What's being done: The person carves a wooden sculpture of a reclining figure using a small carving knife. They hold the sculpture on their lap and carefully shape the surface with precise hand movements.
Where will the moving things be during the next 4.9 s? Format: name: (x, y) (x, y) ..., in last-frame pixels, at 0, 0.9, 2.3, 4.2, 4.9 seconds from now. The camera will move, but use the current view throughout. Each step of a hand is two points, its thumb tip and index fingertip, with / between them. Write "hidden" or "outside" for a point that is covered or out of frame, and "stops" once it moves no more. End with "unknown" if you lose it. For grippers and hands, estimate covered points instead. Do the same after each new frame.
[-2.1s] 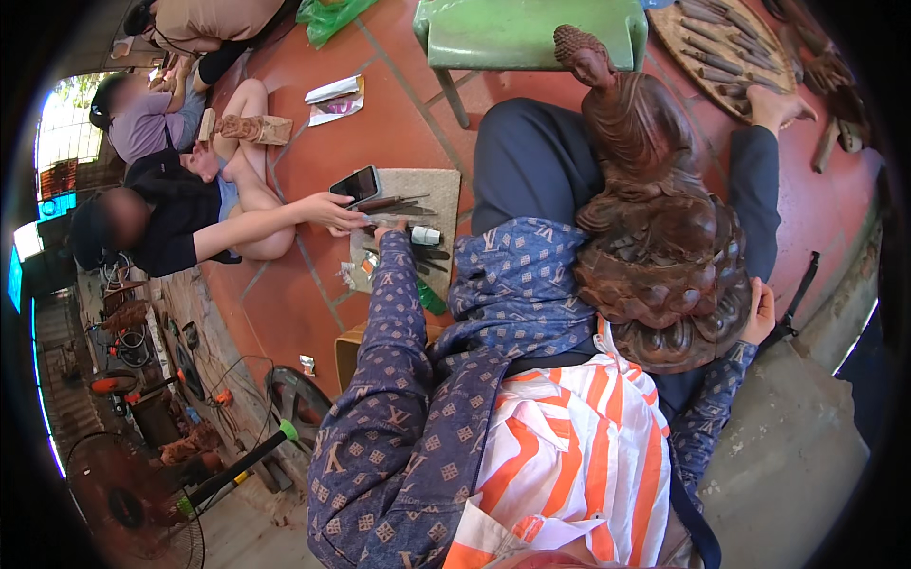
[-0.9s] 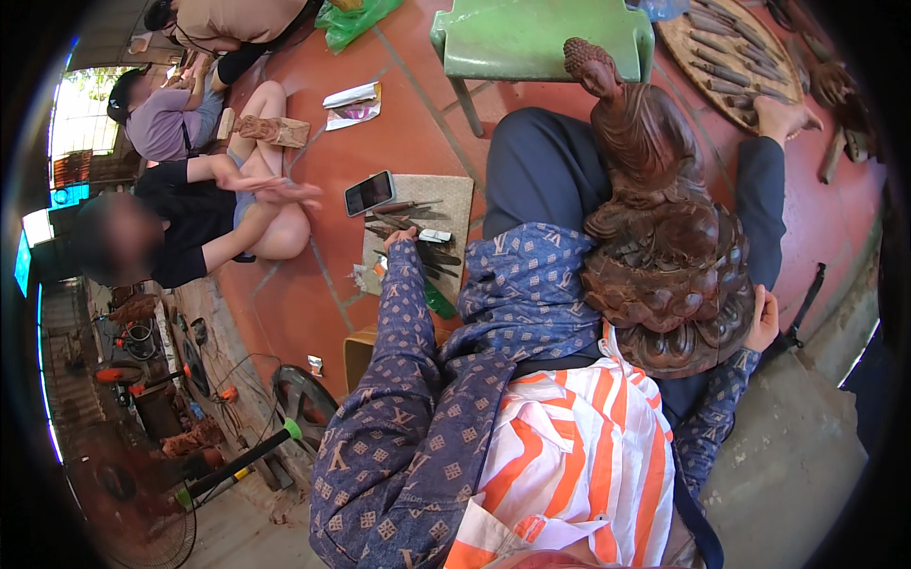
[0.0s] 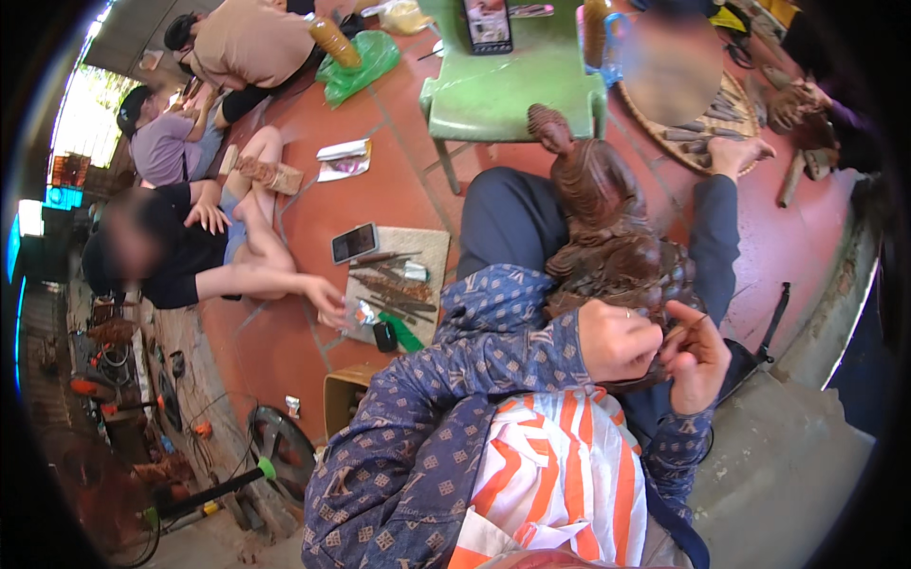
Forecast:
left hand: (645, 353)/(641, 349) (632, 323)/(634, 306) (600, 353)/(618, 257) unknown
right hand: (680, 337)/(667, 316) (677, 319)/(665, 324) (649, 309)/(661, 307) (661, 316)/(669, 314) (662, 310)/(667, 310)

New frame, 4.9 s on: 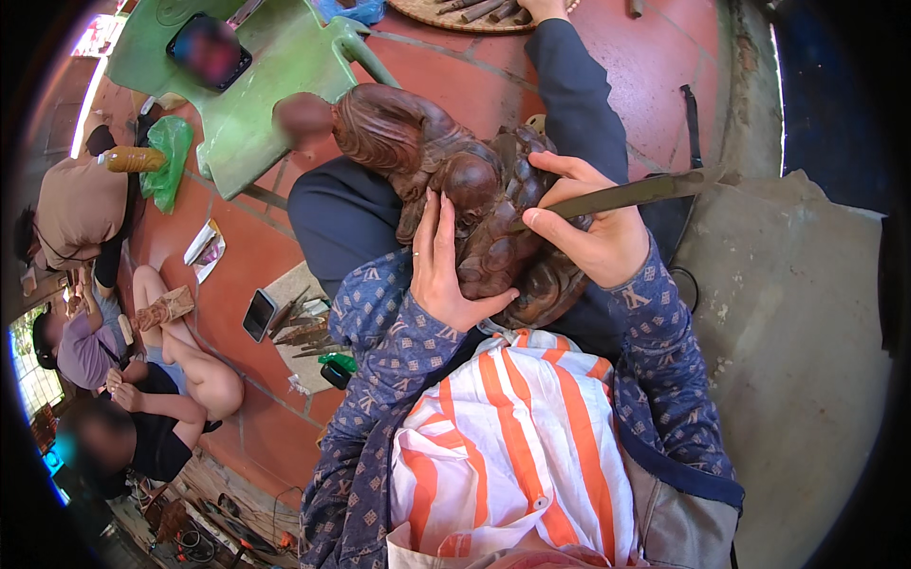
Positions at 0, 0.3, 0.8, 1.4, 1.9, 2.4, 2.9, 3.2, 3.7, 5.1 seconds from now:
long flat steel carving knife: (615, 198) (622, 194) (620, 194) (621, 179) (614, 183) (625, 180) (614, 184) (614, 178) (617, 156) (616, 146)
right hand: (531, 221)/(540, 215) (538, 218)/(545, 209) (531, 220)/(540, 214) (534, 214)/(544, 210) (528, 213)/(538, 202) (531, 218)/(542, 207) (531, 217)/(542, 206) (532, 212)/(539, 207) (536, 200)/(546, 197) (560, 182)/(566, 181)

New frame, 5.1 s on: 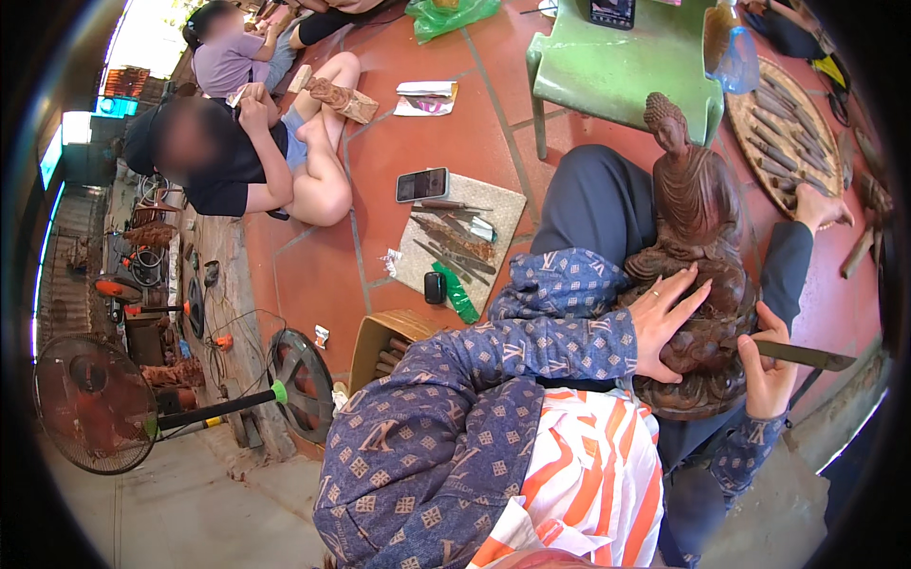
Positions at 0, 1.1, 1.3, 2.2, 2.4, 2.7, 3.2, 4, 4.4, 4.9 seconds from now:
dark wooden Buddha statue: (697, 263) (695, 265) (695, 261) (696, 262) (694, 262) (706, 275) (715, 284) stops
long flat steel carving knife: (790, 354) (797, 350) (802, 345) (799, 344) (791, 347) (795, 344) (785, 389) (774, 372) stops
left hand: (671, 376)/(707, 279) (672, 377)/(708, 277) (675, 379)/(711, 277) (673, 374)/(708, 277) (670, 373)/(705, 278) (662, 369)/(701, 275) (653, 366)/(701, 280) unknown
right hand: (747, 341)/(749, 343) (754, 336)/(755, 341) (759, 337)/(758, 343) (756, 333)/(756, 337) (749, 334)/(751, 335) (743, 332)/(748, 335) (751, 360)/(756, 369) (728, 341)/(734, 343) (726, 345)/(733, 344) (720, 351)/(729, 345)

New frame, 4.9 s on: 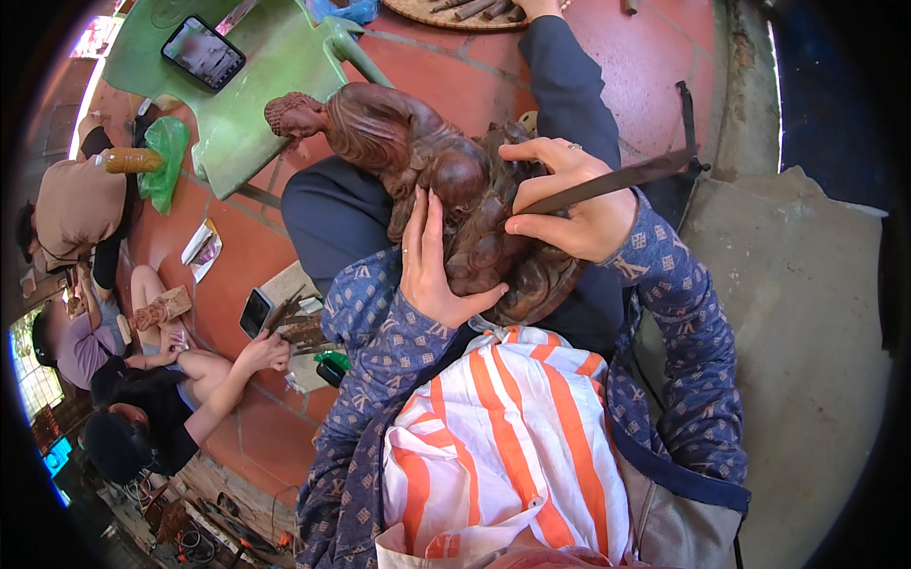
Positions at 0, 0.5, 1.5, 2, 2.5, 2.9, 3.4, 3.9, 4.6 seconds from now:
long flat steel carving knife: (605, 184) (606, 182) (613, 168) (622, 170) (618, 168) (613, 185) stops
right hand: (518, 224)/(524, 208) (521, 237)/(528, 218) (536, 222)/(542, 210) (537, 225)/(538, 210) (532, 221)/(538, 204) (528, 232)/(535, 215) stops

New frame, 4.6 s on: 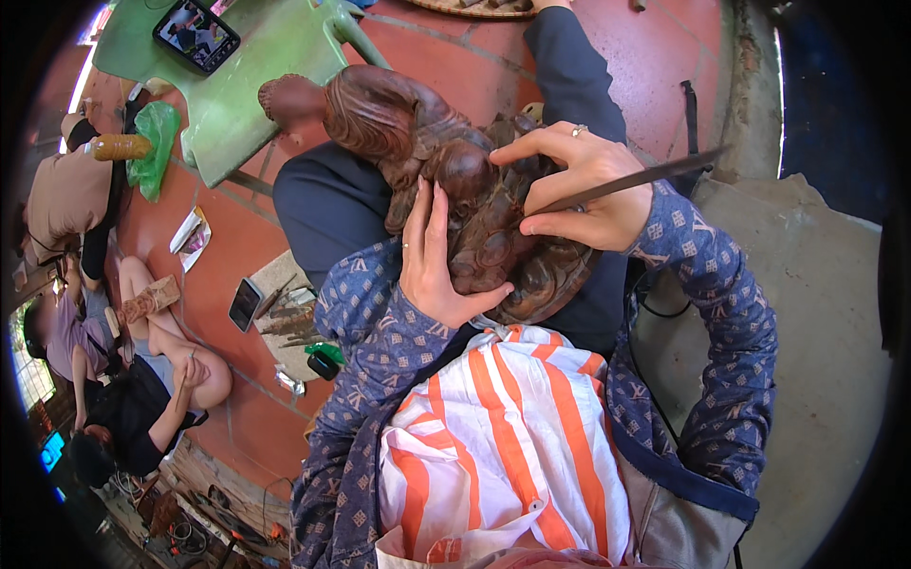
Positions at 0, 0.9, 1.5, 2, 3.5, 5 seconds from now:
long flat steel carving knife: (623, 182) (625, 148) (633, 196) (635, 179) (619, 174) (617, 173)
right hand: (536, 231)/(545, 216) (543, 211)/(551, 197) (533, 227)/(541, 210) (539, 223)/(547, 208) (532, 218)/(539, 205) (531, 214)/(538, 202)

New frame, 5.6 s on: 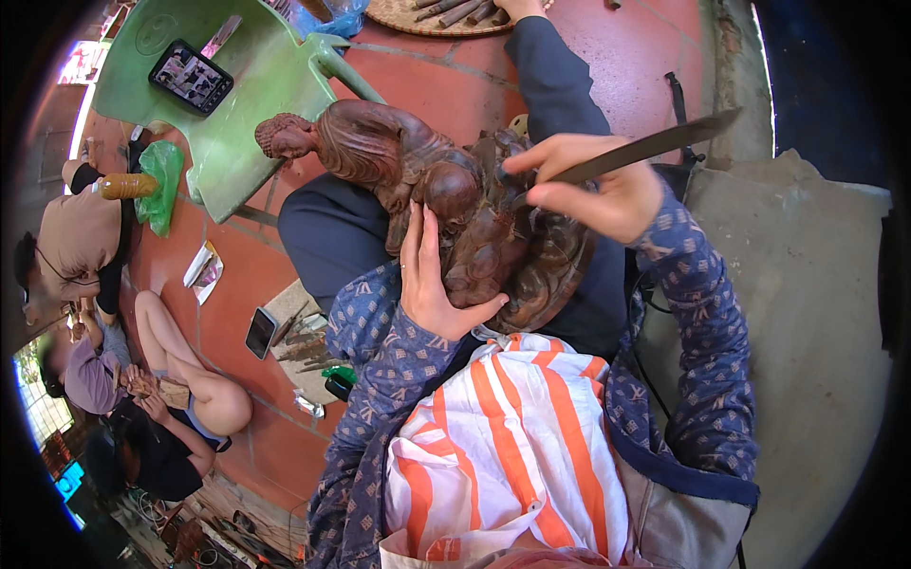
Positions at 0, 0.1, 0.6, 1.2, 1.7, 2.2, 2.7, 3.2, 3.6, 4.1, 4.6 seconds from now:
long flat steel carving knife: (626, 154) (658, 150) (598, 180) (588, 146) (573, 129) (572, 149) (581, 144) (577, 136) (553, 132) (549, 117) (672, 177)
right hand: (540, 199)/(542, 192) (574, 167)/(566, 164) (520, 222)/(528, 214) (508, 217)/(520, 203) (502, 214)/(512, 200) (504, 216)/(515, 199) (506, 217)/(516, 202) (507, 212)/(516, 196) (500, 211)/(509, 194) (500, 205)/(510, 189) (627, 172)/(619, 181)

